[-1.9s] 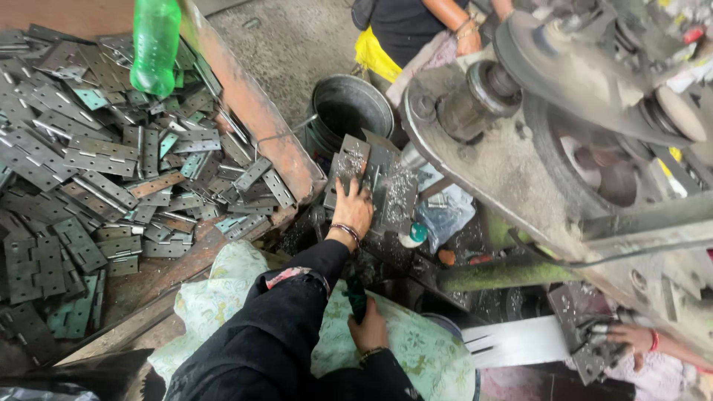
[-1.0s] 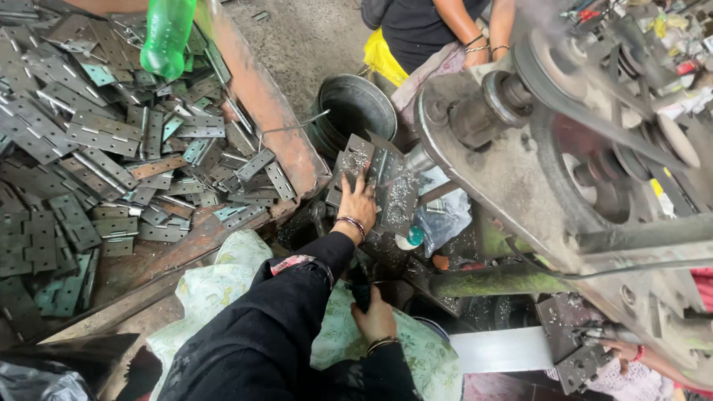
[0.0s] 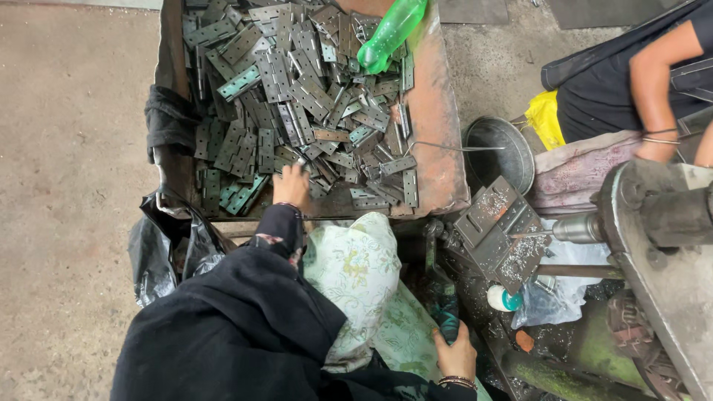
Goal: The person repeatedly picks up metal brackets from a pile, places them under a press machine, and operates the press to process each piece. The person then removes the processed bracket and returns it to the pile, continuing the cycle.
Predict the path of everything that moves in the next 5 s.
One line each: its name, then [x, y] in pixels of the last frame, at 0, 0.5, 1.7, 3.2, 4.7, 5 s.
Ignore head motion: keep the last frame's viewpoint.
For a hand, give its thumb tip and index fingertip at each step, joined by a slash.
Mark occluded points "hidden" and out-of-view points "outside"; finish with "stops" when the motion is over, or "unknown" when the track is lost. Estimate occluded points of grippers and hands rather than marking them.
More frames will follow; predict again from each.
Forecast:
steel butt hinge: hidden [259, 122] [481, 245] [487, 232] [500, 221] [495, 216]
lever handle with dark green grip: [444, 312] [445, 317] [433, 322] [412, 320] [419, 326] [407, 313]
left hand: [302, 196]/[305, 175] [271, 151]/[257, 125] [463, 277]/[478, 265] [466, 261]/[474, 253] [468, 251]/[465, 244] [459, 244]/[456, 242]
right hand: [435, 330]/[458, 322] [434, 331]/[456, 324] [419, 328]/[447, 317] [397, 331]/[422, 323] [408, 332]/[429, 322] [393, 326]/[416, 318]

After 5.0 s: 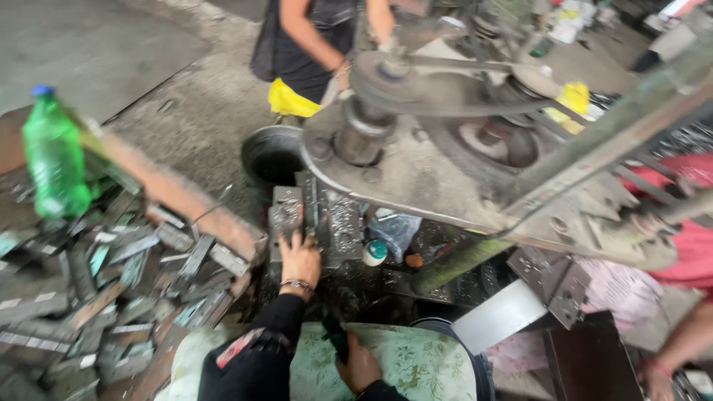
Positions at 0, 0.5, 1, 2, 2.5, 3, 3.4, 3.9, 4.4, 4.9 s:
steel butt hinge: [315, 212] [312, 220] [315, 214] [300, 246] [302, 259] [340, 259] [327, 262] [322, 239] [324, 224] [326, 220]
lever handle with dark green grip: [336, 339] [334, 333] [336, 333] [331, 341] [332, 342] [351, 340] [351, 340] [344, 315] [344, 329] [346, 337]
left hand: [313, 256]/[313, 255] [307, 245]/[305, 240] [311, 244]/[309, 234] [298, 281]/[295, 265] [300, 288]/[301, 275] [301, 266]/[307, 253] [314, 257]/[309, 237] [329, 262]/[316, 253] [325, 251]/[320, 244] [325, 246]/[320, 242]
right hand: [337, 360]/[350, 330] [333, 356]/[343, 330] [337, 351]/[347, 326] [327, 359]/[339, 338] [327, 361]/[339, 338] [353, 277]/[360, 265] [340, 288]/[338, 270] [344, 321]/[351, 291] [348, 353]/[360, 321] [344, 357]/[356, 330]

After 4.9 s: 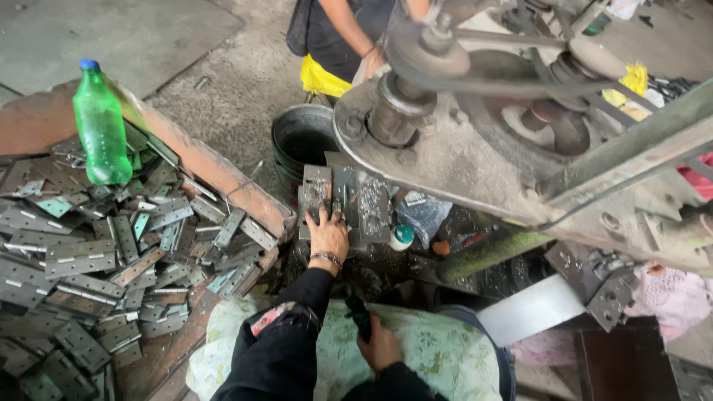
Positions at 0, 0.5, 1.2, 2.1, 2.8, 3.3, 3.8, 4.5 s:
steel butt hinge: [344, 200] [347, 201] [344, 195] [335, 185] stops
steel butt hinge: hidden hidden hidden hidden hidden [176, 243] [338, 224] [340, 215]
lever handle with dark green grip: [361, 319] [363, 315] [367, 322] [374, 308] [379, 309] [375, 312] [368, 313] [366, 313]
left hand: [342, 227]/[337, 223] [351, 238]/[345, 227] [347, 234]/[342, 220] [294, 230]/[278, 232] [205, 252]/[192, 241] [189, 258]/[184, 240] [346, 247]/[355, 230] [341, 242]/[337, 236]
right hand: [359, 338]/[371, 312] [360, 329]/[374, 301] [365, 334]/[378, 305] [370, 320]/[382, 294] [377, 326]/[390, 299] [371, 325]/[383, 296] [366, 330]/[380, 297] [362, 329]/[376, 302]

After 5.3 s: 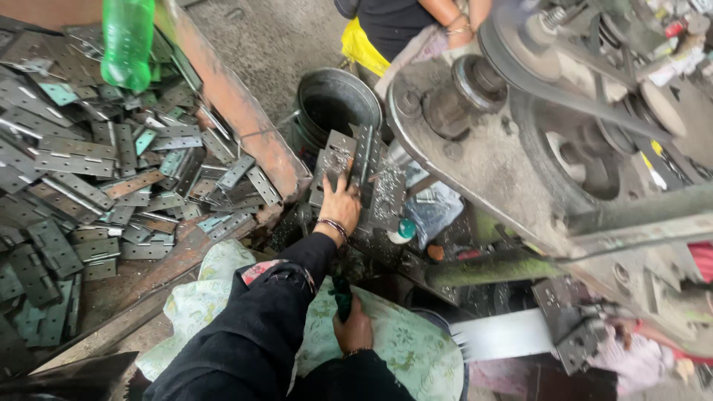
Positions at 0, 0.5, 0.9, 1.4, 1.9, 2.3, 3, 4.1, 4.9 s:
steel butt hinge: [360, 180] [365, 175] [367, 172] [373, 158] [356, 192] [356, 208] [378, 212] [360, 184] [365, 172]
lever handle with dark green grip: [343, 300] [349, 303] [347, 301] [348, 293] [352, 297] [355, 297] [363, 309] [341, 296] [351, 296]
left hand: [360, 203]/[357, 193] [358, 199]/[352, 196] [359, 204]/[355, 193] [365, 193]/[362, 179] [346, 228]/[343, 220] [345, 235]/[344, 224] [343, 202]/[347, 189] [354, 217]/[353, 205] [357, 201]/[355, 194]
right hand: [337, 313]/[358, 289] [342, 315]/[360, 291] [341, 311]/[362, 287] [340, 311]/[359, 289] [345, 307]/[364, 285] [346, 306]/[366, 284] [396, 232]/[406, 226] [335, 313]/[353, 286] [346, 311]/[364, 285]

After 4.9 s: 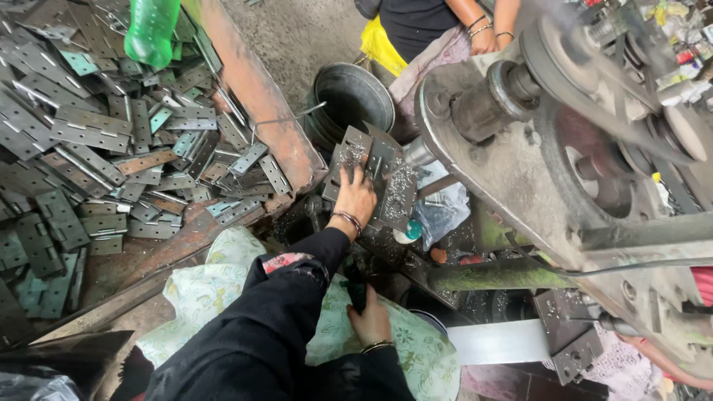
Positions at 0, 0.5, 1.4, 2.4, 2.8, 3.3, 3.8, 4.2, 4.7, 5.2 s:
steel butt hinge: [378, 169] [380, 162] [388, 154] stops
steel butt hinge: hidden hidden hidden [163, 165] [314, 189] [372, 195] [376, 189] [373, 187] [378, 183] [377, 173]
lever handle with dark green grip: [356, 293] [352, 294] [366, 288] [365, 285] [371, 288] [376, 287] [379, 282] [366, 291] [364, 294] [355, 290]
left hand: [368, 199]/[366, 191] [372, 203]/[368, 187] [334, 175]/[326, 168] [180, 180]/[165, 155] [294, 175]/[295, 151] [368, 223]/[374, 207] [366, 227]/[369, 212] [368, 215]/[367, 203] [372, 213]/[367, 201] [373, 203]/[371, 191]
right hand: [350, 307]/[369, 282] [347, 305]/[366, 284] [359, 298]/[378, 278] [360, 297]/[375, 276] [360, 297]/[379, 275] [359, 295]/[379, 269] [361, 293]/[382, 270] [351, 302]/[370, 280] [351, 306]/[368, 285] [348, 308]/[366, 288]

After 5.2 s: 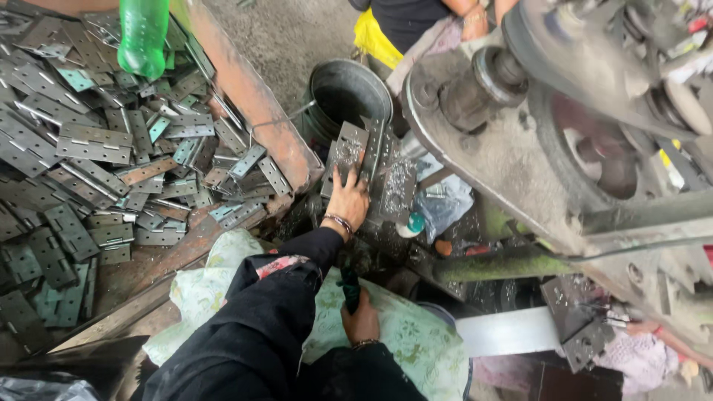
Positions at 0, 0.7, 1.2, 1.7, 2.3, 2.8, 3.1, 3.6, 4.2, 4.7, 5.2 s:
steel butt hinge: [369, 172] [373, 168] [381, 153] [367, 183] [358, 210] [392, 209] [363, 208] [366, 184] [368, 176] [372, 175] [377, 161]
lever handle with dark green grip: [350, 290] [350, 294] [352, 287] [362, 291] [364, 292] [370, 301] [370, 301] [373, 288] [368, 286] [361, 292] [360, 284]
left hand: [366, 202]/[364, 190] [368, 199]/[363, 186] [368, 187]/[363, 179] [358, 214]/[353, 204] [357, 226]/[361, 212] [360, 201]/[361, 185] [356, 217]/[358, 202] [363, 208]/[355, 203] [363, 203]/[356, 198] [362, 199]/[357, 196] [368, 192]/[361, 186]
right hand: [346, 307]/[363, 287] [343, 305]/[362, 286] [343, 302]/[363, 283] [351, 300]/[370, 279] [350, 293]/[371, 274] [402, 229]/[414, 218] [363, 243]/[371, 215] [350, 305]/[370, 278] stops

